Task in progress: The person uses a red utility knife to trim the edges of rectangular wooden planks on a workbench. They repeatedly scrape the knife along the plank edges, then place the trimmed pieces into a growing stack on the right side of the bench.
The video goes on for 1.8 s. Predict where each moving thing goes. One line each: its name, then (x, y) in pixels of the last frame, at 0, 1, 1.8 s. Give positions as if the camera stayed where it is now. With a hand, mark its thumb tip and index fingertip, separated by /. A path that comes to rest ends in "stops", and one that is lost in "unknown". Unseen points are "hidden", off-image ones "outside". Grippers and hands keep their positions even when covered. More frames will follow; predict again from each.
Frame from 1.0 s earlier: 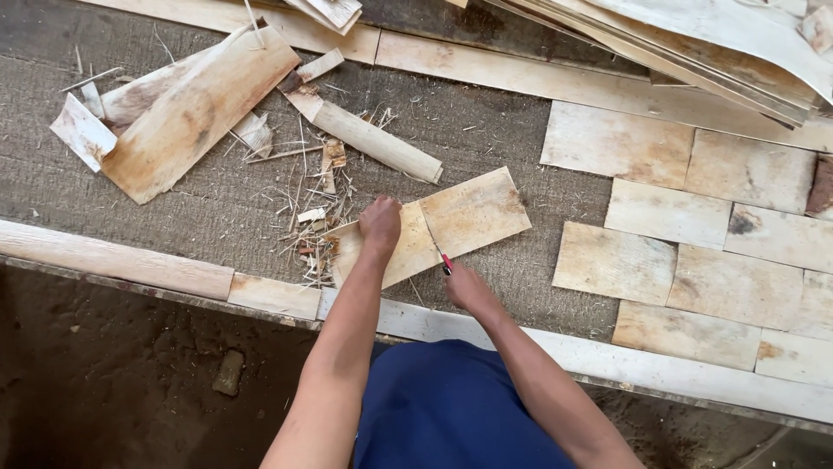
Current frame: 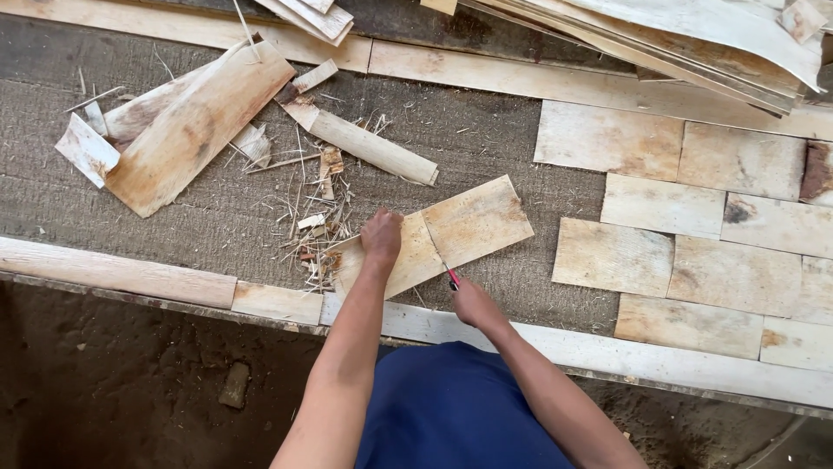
red utility knife: (452, 279) (467, 296) (495, 271)
left hand: (402, 220)/(404, 224) (398, 232)/(401, 228) (381, 210)/(373, 219)
right hand: (449, 296)/(457, 296) (458, 309)/(467, 317) (484, 253)/(487, 261)

